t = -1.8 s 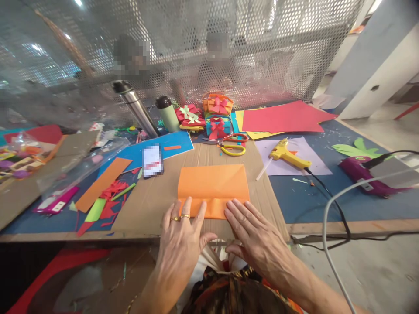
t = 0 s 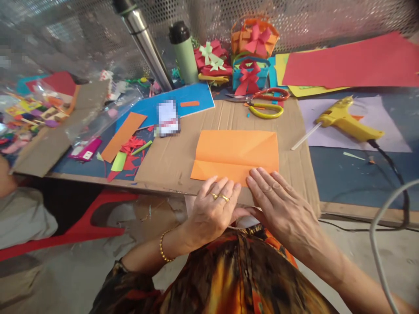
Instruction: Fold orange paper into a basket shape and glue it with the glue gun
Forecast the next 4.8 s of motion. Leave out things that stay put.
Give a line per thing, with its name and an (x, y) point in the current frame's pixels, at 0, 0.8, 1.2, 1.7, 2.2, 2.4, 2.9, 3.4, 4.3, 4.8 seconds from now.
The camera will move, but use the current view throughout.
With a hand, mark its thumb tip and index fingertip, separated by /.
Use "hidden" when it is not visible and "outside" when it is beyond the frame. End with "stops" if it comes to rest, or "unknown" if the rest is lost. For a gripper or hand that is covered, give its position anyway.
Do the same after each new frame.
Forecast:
left hand: (250, 210)/(239, 185) (214, 176)/(193, 178) (199, 177)/(187, 176) (192, 165)/(192, 169) (207, 176)/(204, 176) (208, 175)/(204, 177) (208, 176)/(203, 177) (207, 175)/(203, 176) (206, 174)/(202, 176) (234, 181)/(220, 183)
right hand: (253, 204)/(246, 179) (254, 203)/(245, 178) (255, 204)/(246, 179) (252, 204)/(245, 181) (235, 193)/(234, 180) (219, 189)/(218, 189) (236, 196)/(236, 197) (267, 200)/(258, 203) (268, 182)/(269, 185) (264, 181)/(269, 187)

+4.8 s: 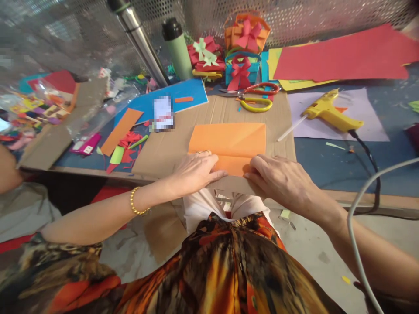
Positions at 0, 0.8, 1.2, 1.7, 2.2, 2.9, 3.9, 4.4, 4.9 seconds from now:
orange folded paper sheet: (227, 150) (224, 150) (236, 150) (224, 151) (231, 162) (227, 154) (227, 153) (231, 154) (232, 155)
left hand: (224, 172)/(210, 173) (176, 157)/(174, 158) (238, 205)/(242, 173) (231, 187)/(218, 155) (196, 176)/(215, 174) (197, 169)/(201, 170) (207, 169)/(222, 157) (224, 182)/(218, 161) (219, 180)/(216, 162)
right hand: (250, 170)/(254, 176) (248, 169)/(254, 176) (277, 149)/(275, 152) (246, 188)/(236, 177) (252, 199)/(246, 167) (271, 176)/(261, 174) (265, 158)/(270, 147) stops

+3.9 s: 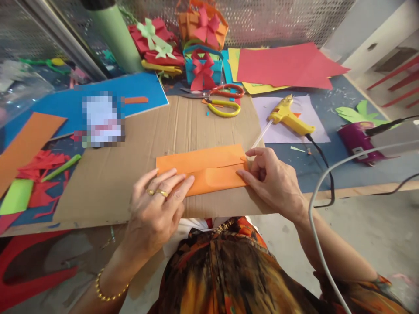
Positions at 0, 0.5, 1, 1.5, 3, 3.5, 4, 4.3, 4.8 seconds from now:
left hand: (180, 196)/(197, 179) (203, 209)/(192, 183) (197, 208)/(190, 183) (199, 208)/(190, 184) (214, 213)/(201, 180) (216, 211)/(203, 179) (224, 213)/(209, 168) stops
right hand: (242, 170)/(246, 157) (241, 171)/(247, 161) (240, 171)/(245, 159) (241, 171)/(244, 159) (222, 192)/(220, 160) (229, 193)/(224, 169) (234, 190)/(232, 170) (238, 190)/(235, 177) (239, 190)/(238, 170)

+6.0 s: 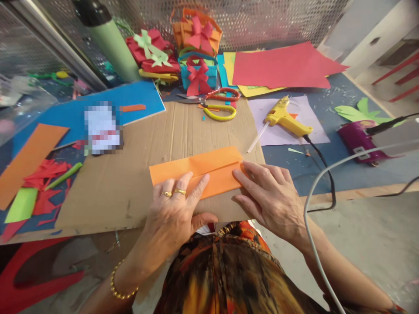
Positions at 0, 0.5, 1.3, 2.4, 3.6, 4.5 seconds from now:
left hand: (220, 219)/(206, 175) (220, 217)/(206, 176) (223, 224)/(206, 175) (220, 225)/(204, 189) (214, 222)/(203, 189) (211, 217)/(203, 189)
right hand: (235, 194)/(235, 173) (227, 209)/(226, 181) (240, 210)/(237, 190) (216, 190)/(225, 188) (213, 197)/(212, 186) (221, 194)/(220, 184)

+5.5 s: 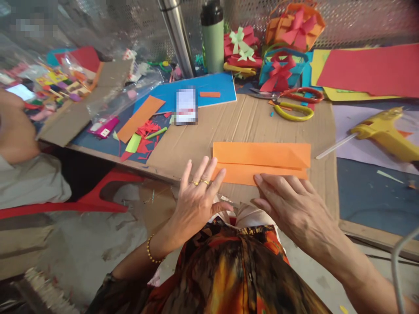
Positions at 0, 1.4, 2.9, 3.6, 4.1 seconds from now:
left hand: (234, 208)/(223, 169) (222, 178)/(209, 182) (241, 192)/(240, 183) (239, 192)/(241, 183) (248, 203)/(249, 179)
right hand: (256, 199)/(255, 179) (260, 198)/(256, 179) (260, 179)/(269, 186) (317, 188)/(335, 207) (251, 215)/(257, 179)

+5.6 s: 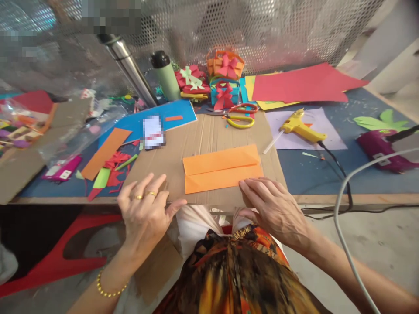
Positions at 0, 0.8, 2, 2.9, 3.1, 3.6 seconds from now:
orange folded paper sheet: (223, 168) (219, 173) (227, 174) (229, 178) (232, 176) (232, 176)
left hand: (188, 199)/(177, 189) (226, 160)/(220, 153) (221, 144)/(220, 131) (227, 164)/(229, 142) (216, 161)/(224, 135) (212, 150)/(221, 143)
right hand: (238, 213)/(239, 185) (248, 143)/(244, 140) (242, 140)/(235, 122) (231, 159)/(240, 154) (231, 161)/(238, 154) (232, 160)/(235, 154)

